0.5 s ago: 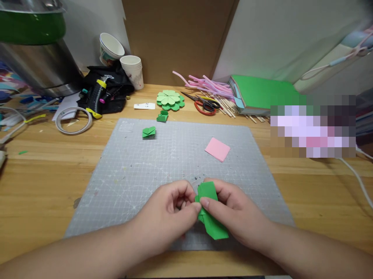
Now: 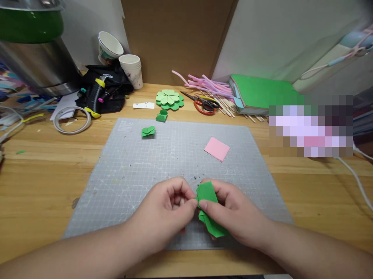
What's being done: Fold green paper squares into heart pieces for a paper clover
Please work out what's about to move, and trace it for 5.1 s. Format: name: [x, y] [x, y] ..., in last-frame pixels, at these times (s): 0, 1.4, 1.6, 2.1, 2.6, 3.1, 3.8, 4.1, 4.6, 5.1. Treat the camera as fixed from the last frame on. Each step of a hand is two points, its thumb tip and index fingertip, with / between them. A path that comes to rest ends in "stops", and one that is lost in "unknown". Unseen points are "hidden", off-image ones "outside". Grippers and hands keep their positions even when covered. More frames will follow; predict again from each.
folded green paper piece: [210, 209] [210, 212] [210, 212] [208, 214] [210, 213] [206, 215] [208, 205] [207, 206] [205, 219] [207, 214]
left hand: [203, 202]/[193, 204] [204, 209]/[197, 211] [203, 210]/[197, 213] [210, 219]/[196, 218] [207, 212]/[196, 214] [191, 220]/[189, 215] [204, 202]/[198, 217] [200, 197]/[194, 214] [197, 210]/[184, 219] [199, 198]/[192, 215]
right hand: [195, 204]/[204, 208] [195, 217]/[207, 223] [196, 217]/[208, 223] [197, 220]/[204, 229] [199, 217]/[204, 224] [196, 219]/[203, 226] [196, 199]/[203, 209] [195, 199]/[201, 208] [194, 205]/[204, 211] [196, 200]/[209, 207]

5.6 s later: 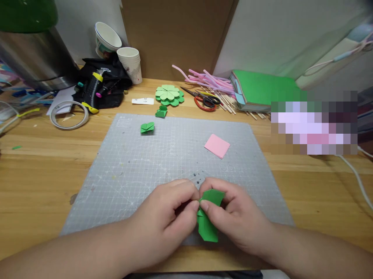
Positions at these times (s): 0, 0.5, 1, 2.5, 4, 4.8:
folded green paper piece: [208, 215] [209, 218] [209, 214] [211, 203] [215, 211] [214, 214]
left hand: [199, 201]/[191, 217] [207, 204]/[195, 203] [210, 203]/[195, 198] [203, 192]/[199, 198] [206, 203]/[200, 203] [206, 210]/[195, 210]
right hand: [197, 204]/[207, 209] [199, 206]/[202, 211] [193, 208]/[206, 207] [200, 190]/[202, 197] [200, 201]/[207, 207] [197, 205]/[205, 211]

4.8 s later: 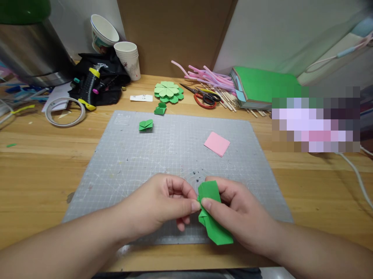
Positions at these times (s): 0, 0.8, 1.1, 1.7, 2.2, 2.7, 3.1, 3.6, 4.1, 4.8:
folded green paper piece: [213, 213] [213, 219] [209, 225] [205, 227] [221, 201] [204, 193] [202, 196] [201, 208] [211, 206] [200, 186]
left hand: [205, 209]/[194, 209] [203, 206]/[191, 215] [203, 209]/[190, 215] [199, 203]/[186, 216] [197, 200]/[199, 203] [197, 187]/[190, 197] [200, 192]/[186, 210] [204, 206]/[188, 225] [183, 195]/[201, 202] [203, 193]/[203, 208]
right hand: [196, 203]/[204, 210] [199, 203]/[205, 210] [196, 209]/[204, 217] [196, 209]/[203, 217] [203, 186]/[203, 217] [198, 193]/[200, 208] [194, 200]/[198, 211] [200, 208]/[199, 217] [203, 182]/[191, 176] [194, 190]/[195, 197]

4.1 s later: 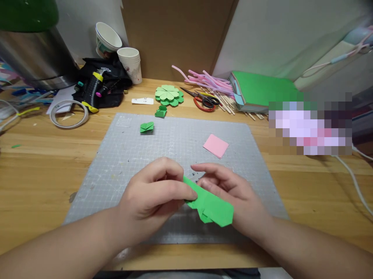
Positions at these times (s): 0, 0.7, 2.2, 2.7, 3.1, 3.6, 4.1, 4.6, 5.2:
folded green paper piece: [209, 205] [199, 186] [207, 189] [206, 184] [207, 184] [208, 190] [207, 188] [207, 191] [207, 187]
left hand: [182, 195]/[200, 200] [202, 193]/[202, 207] [205, 195]/[194, 198] [205, 192]/[196, 194] [206, 195]/[197, 199] [206, 201]/[196, 203] [205, 198]/[196, 200] [202, 199]/[195, 202] [204, 194]/[196, 200]
right hand: [201, 182]/[191, 177] [193, 190]/[194, 197] [196, 193]/[201, 203] [193, 196]/[199, 194] [194, 197]/[200, 196] [192, 206]/[200, 200] [192, 204]/[200, 201] [192, 210]/[200, 205] [192, 203]/[199, 197]

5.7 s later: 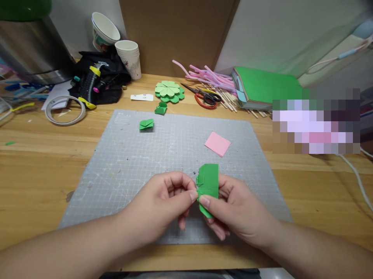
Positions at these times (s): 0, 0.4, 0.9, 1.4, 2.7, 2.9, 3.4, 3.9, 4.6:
folded green paper piece: [208, 188] [210, 188] [206, 196] [208, 191] [195, 191] [199, 191] [198, 192] [202, 197] [203, 199]
left hand: [204, 193]/[196, 200] [202, 190]/[200, 205] [206, 198]/[196, 221] [189, 187]/[185, 207] [192, 188]/[187, 192] [192, 192]/[192, 195] [198, 184]/[193, 191] [201, 193]/[191, 192] [195, 207]/[204, 210]
right hand: [193, 203]/[199, 198] [200, 191]/[204, 201] [198, 198]/[199, 207] [203, 187]/[208, 204] [197, 185]/[196, 183] [197, 191]/[200, 192] [198, 187]/[200, 188] [204, 197]/[206, 201] [212, 205]/[204, 211]

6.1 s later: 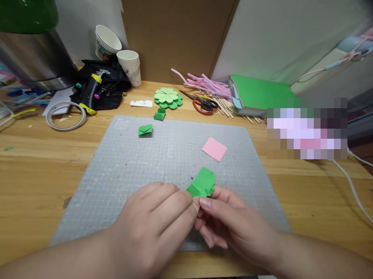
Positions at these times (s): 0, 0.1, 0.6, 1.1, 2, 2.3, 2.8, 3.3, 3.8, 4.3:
folded green paper piece: [201, 187] [203, 187] [202, 190] [205, 195] [203, 196] [201, 192] [201, 193] [201, 194] [202, 194] [196, 192]
left hand: [190, 218]/[198, 215] [189, 217]/[203, 217] [200, 202]/[192, 208] [202, 200]/[187, 202] [199, 195]/[184, 201] [197, 194]/[185, 200] [203, 207]/[197, 214] [199, 213]/[191, 220] [202, 202]/[194, 213] [195, 195]/[189, 207]
right hand: [196, 197]/[196, 213] [195, 202]/[200, 217] [191, 203]/[194, 216] [196, 197]/[196, 225] [195, 208]/[190, 223] [187, 207]/[195, 222] [188, 215]/[198, 218] [190, 217]/[195, 222] [194, 215]/[206, 230] [198, 190]/[201, 205]

